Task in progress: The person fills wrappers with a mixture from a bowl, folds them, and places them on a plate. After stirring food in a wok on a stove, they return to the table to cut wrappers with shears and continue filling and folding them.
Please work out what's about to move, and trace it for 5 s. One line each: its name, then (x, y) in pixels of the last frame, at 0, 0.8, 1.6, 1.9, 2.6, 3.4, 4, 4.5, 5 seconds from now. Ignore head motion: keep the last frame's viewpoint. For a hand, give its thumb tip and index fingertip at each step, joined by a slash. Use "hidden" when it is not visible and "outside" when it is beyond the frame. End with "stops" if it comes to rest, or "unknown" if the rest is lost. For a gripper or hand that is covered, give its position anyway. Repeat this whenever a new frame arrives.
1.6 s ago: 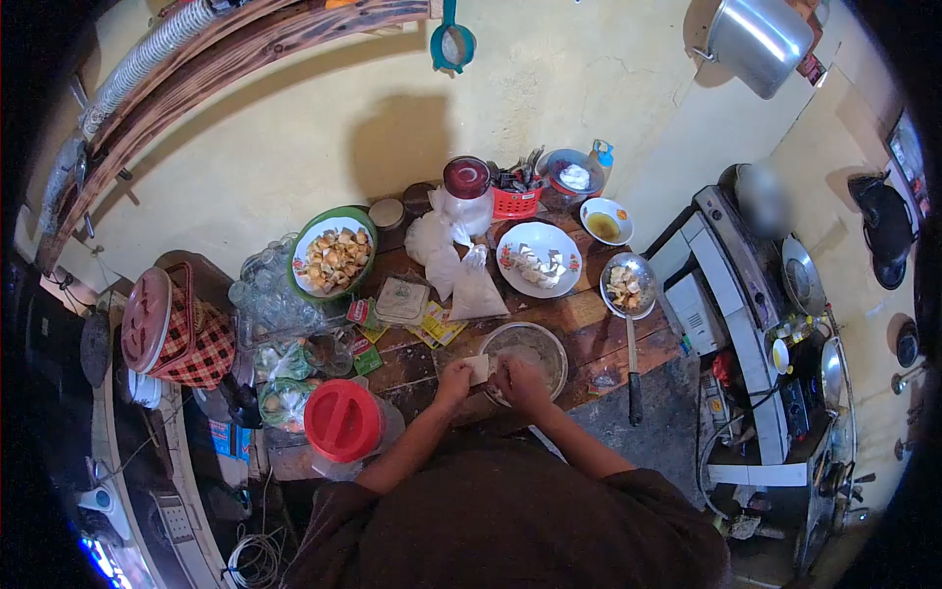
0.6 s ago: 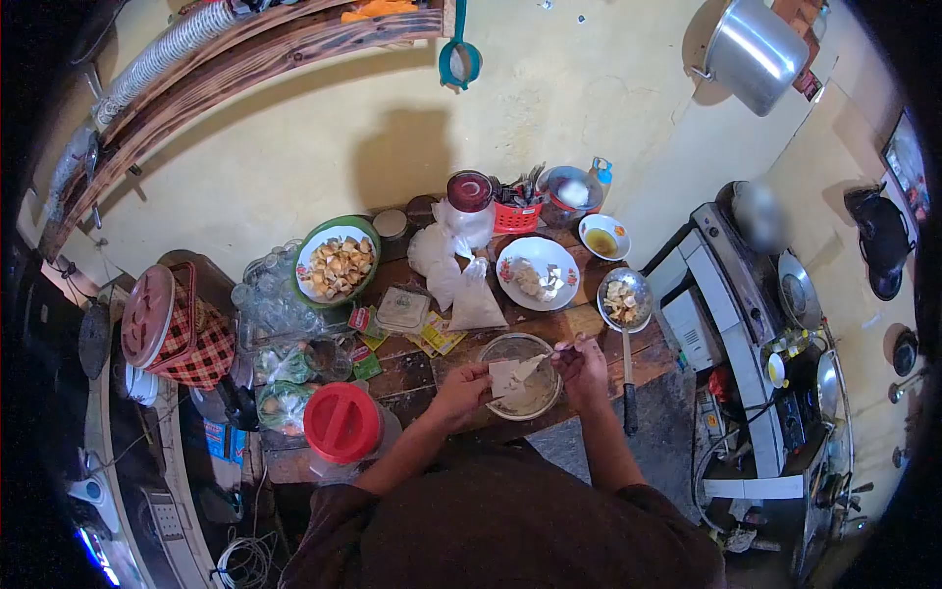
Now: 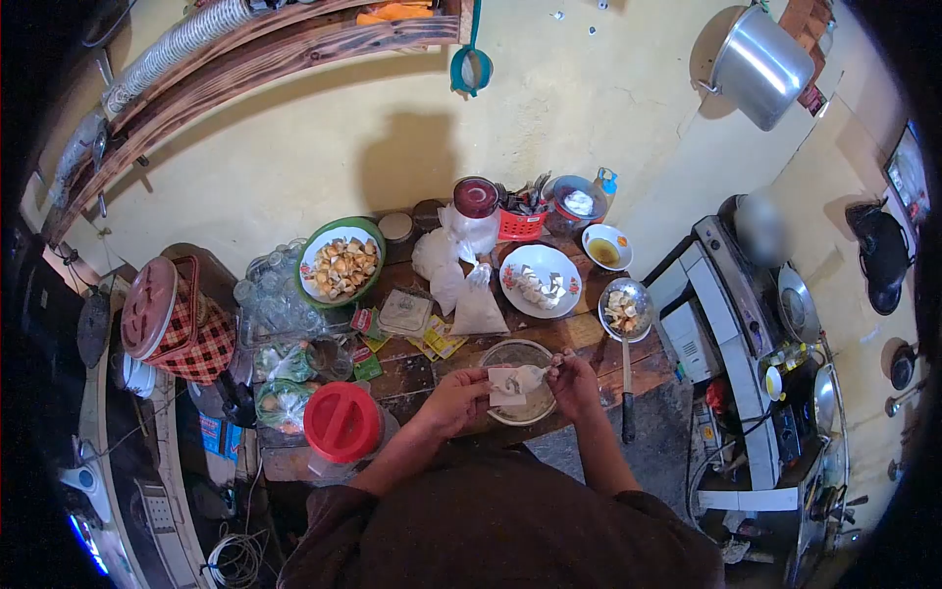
small square dumpling wrapper: (506, 387) (485, 372) (486, 384) (484, 383) (506, 353) (496, 391) (495, 397) (494, 386) (517, 354)
metal spoon: (545, 370) (507, 402) (503, 410) stops
left hand: (493, 384)/(507, 370) (472, 375)/(474, 345) (472, 386)/(464, 326) (465, 382)/(460, 323) (496, 387)/(482, 354) (471, 402)/(466, 392) (479, 411)/(480, 400) (484, 391)/(476, 377) (510, 357)/(503, 345)
right hand: (567, 358)/(567, 353) (512, 395)/(511, 387) (510, 391)/(506, 381) (506, 395)/(505, 386) (517, 374)/(522, 369) (520, 392)/(523, 382) (513, 411)/(516, 397) (509, 391)/(515, 373) (522, 363)/(530, 348)

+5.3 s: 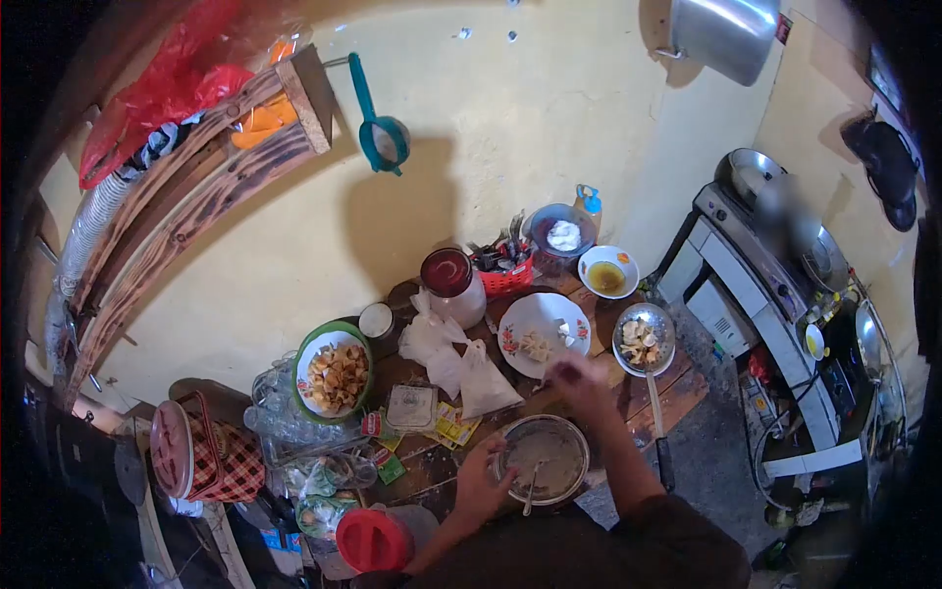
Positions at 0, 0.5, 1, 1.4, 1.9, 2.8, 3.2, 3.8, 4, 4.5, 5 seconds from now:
metal spatula with orange handle: hidden hidden hidden hidden (873, 408) (873, 408) (873, 408) (874, 403) (869, 404) (880, 383) (888, 362)
batch of white tofu cubes: hidden hidden hidden hidden (861, 353) (861, 353) (861, 353) (861, 353) (861, 353) (871, 352) (879, 351)
left hand: (512, 464)/(501, 445) (473, 461)/(463, 442) (473, 478)/(467, 465) (530, 506)/(532, 499) (712, 542)/(715, 540) (834, 483)/(834, 480) (859, 435)/(860, 433) (847, 432)/(844, 424) (845, 439)/(841, 428) (842, 442)/(838, 431) (839, 446)/(834, 435)
right hand: (550, 376)/(555, 365) (532, 320)/(533, 312) (590, 406)/(591, 397) (598, 498)/(599, 492) (758, 539)/(761, 537) (834, 530)/(833, 532) (869, 476)/(869, 477) (878, 435)/(881, 432) (873, 435)/(875, 433) (893, 402)/(893, 401) (897, 383)/(897, 380)

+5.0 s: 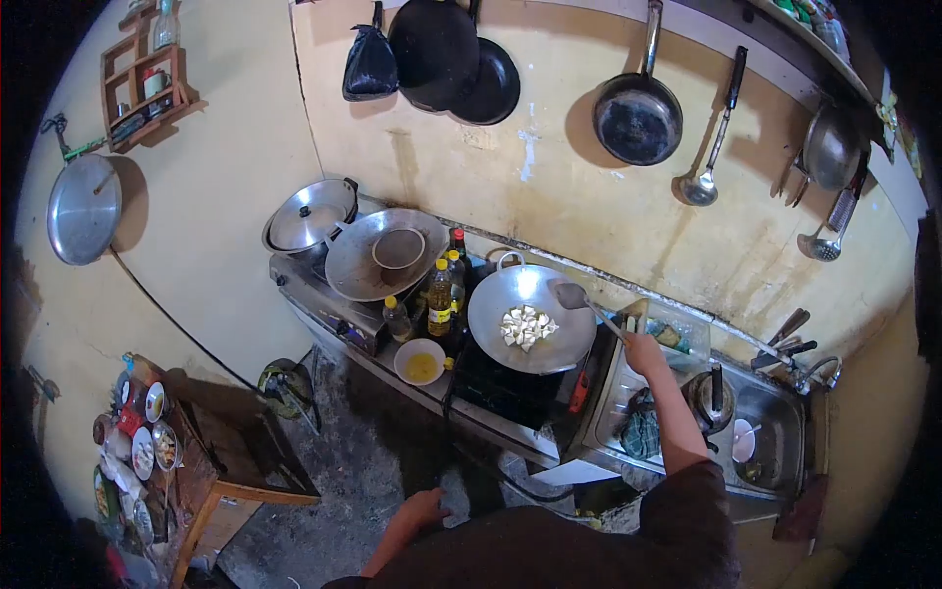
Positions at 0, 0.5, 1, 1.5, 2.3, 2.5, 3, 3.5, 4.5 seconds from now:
metal spatula with orange handle: (601, 315) (549, 350) (549, 351) (554, 352) (536, 344) (538, 344) (550, 356) (566, 340) (538, 362)
batch of white tofu cubes: (527, 327) (498, 328) (499, 339) (519, 335) (500, 325) (497, 327) (515, 333) (526, 327) (520, 333)
right hand: (626, 347)/(625, 340) (571, 353)/(568, 357) (575, 370)/(572, 376) (576, 380)/(578, 377) (562, 356)/(553, 357) (560, 362)/(556, 369) (571, 385)/(571, 379) (596, 364)/(591, 358) (562, 391)/(560, 379)

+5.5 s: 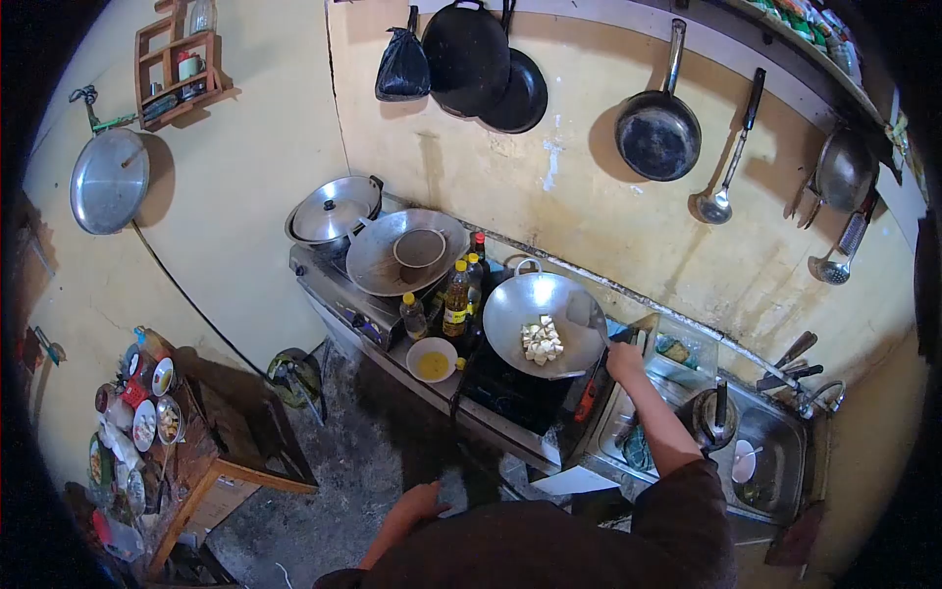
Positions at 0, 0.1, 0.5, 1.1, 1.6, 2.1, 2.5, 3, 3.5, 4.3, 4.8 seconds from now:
metal spatula with orange handle: (601, 334) (589, 350) (558, 357) (555, 375) (559, 351) (583, 329) (625, 399) (612, 407) stops
batch of white tofu cubes: (540, 340) (540, 340) (519, 337) (540, 338) (545, 341) (541, 335) (541, 335) (541, 335) (541, 335) (541, 335) hidden
left hand: (449, 507)/(437, 487) (449, 506)/(438, 486) (449, 507)/(440, 487) (457, 506)/(449, 485) (452, 510)/(444, 490) (450, 511)/(442, 490) (458, 513)/(452, 495) (443, 514)/(444, 494) (359, 506)/(363, 491) (261, 564)/(261, 559) (194, 587)/(194, 585)
right hand: (614, 350)/(613, 347) (603, 359)/(603, 357) (580, 367)/(578, 379) (580, 411)/(579, 400) (575, 378)/(575, 368) (614, 370)/(610, 356) (649, 457)/(650, 440) (638, 458)/(650, 440) (493, 508)/(511, 503) outside outside

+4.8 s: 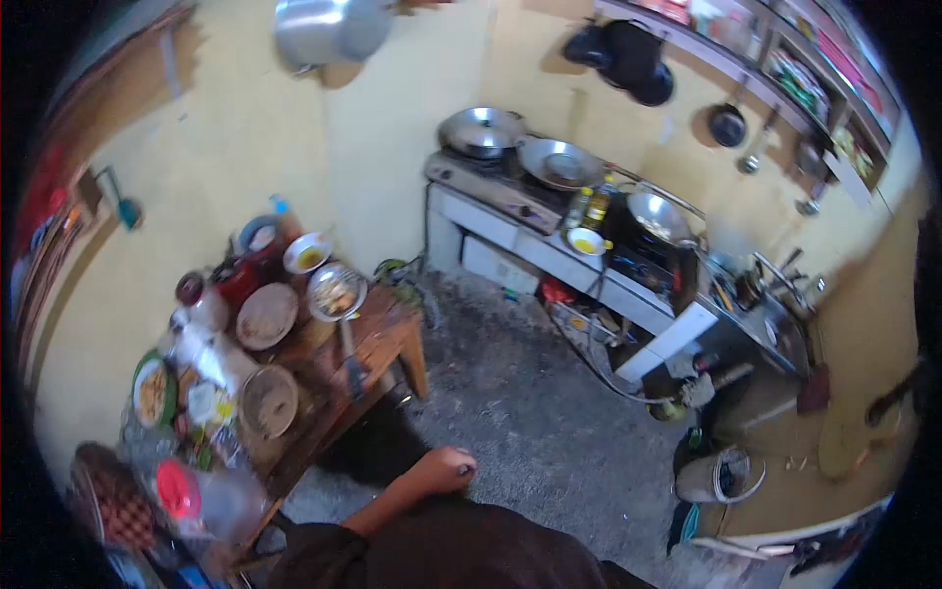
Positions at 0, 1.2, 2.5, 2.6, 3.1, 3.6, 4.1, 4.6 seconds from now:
metal bowl of filling: (269, 402) (268, 399) (283, 334) stops
plastic pack of wrappers: (202, 401) (202, 401) (202, 401) (202, 401) (202, 399) (201, 394) (253, 413) (265, 419)
left hand: (472, 473)/(470, 471) (251, 420)/(245, 410) (199, 409)/(190, 411) (197, 407)/(185, 406) (191, 391)/(189, 388) (203, 391)/(201, 385) (263, 428)/(247, 402) (272, 442)/(235, 407)
right hand: (561, 541)/(565, 535) (286, 371)/(290, 367) (317, 356)/(315, 355) (315, 362)/(313, 364) (327, 390)/(339, 399) (277, 401)/(279, 406) (283, 417)/(288, 417) (258, 397)/(256, 398)

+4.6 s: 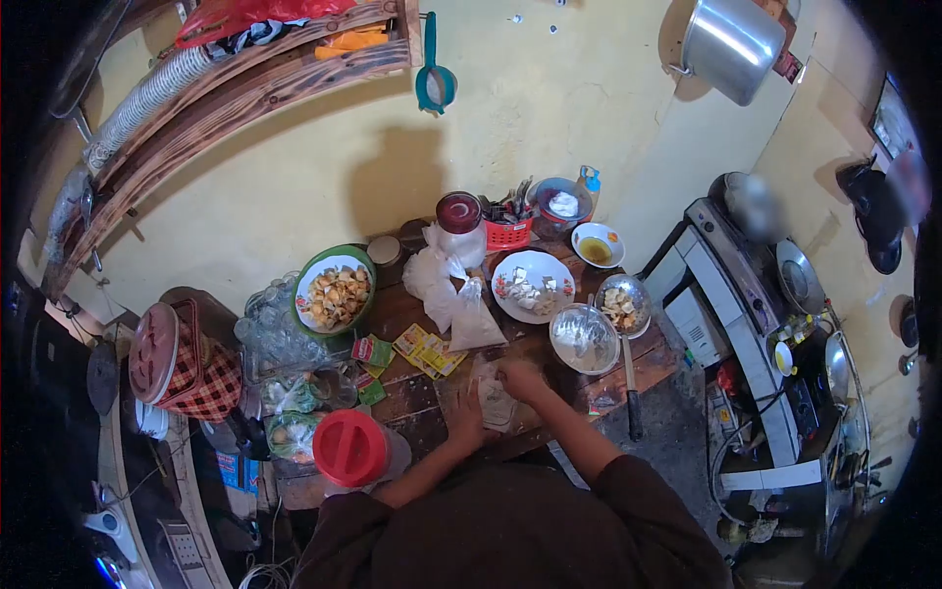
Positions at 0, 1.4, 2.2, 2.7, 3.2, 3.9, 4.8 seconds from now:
plastic pack of wrappers: (495, 401) (495, 401) (511, 386) (514, 384) (395, 318) (387, 321) (387, 321)
large square wrapper sheet: hidden hidden (568, 353) (581, 368) (535, 361) (502, 399) (486, 395)
left hand: (497, 432)/(474, 379) (498, 432)/(471, 380) (500, 381)/(475, 359) (506, 357)/(499, 346) (419, 323)/(395, 321) (485, 400)/(481, 394) (483, 397)/(473, 388)
right hand: (503, 378)/(497, 375) (493, 387)/(496, 382) (591, 357)/(590, 351) (606, 364)/(603, 359) (557, 351)/(555, 345) (517, 401)/(516, 392) (502, 333)/(504, 323)

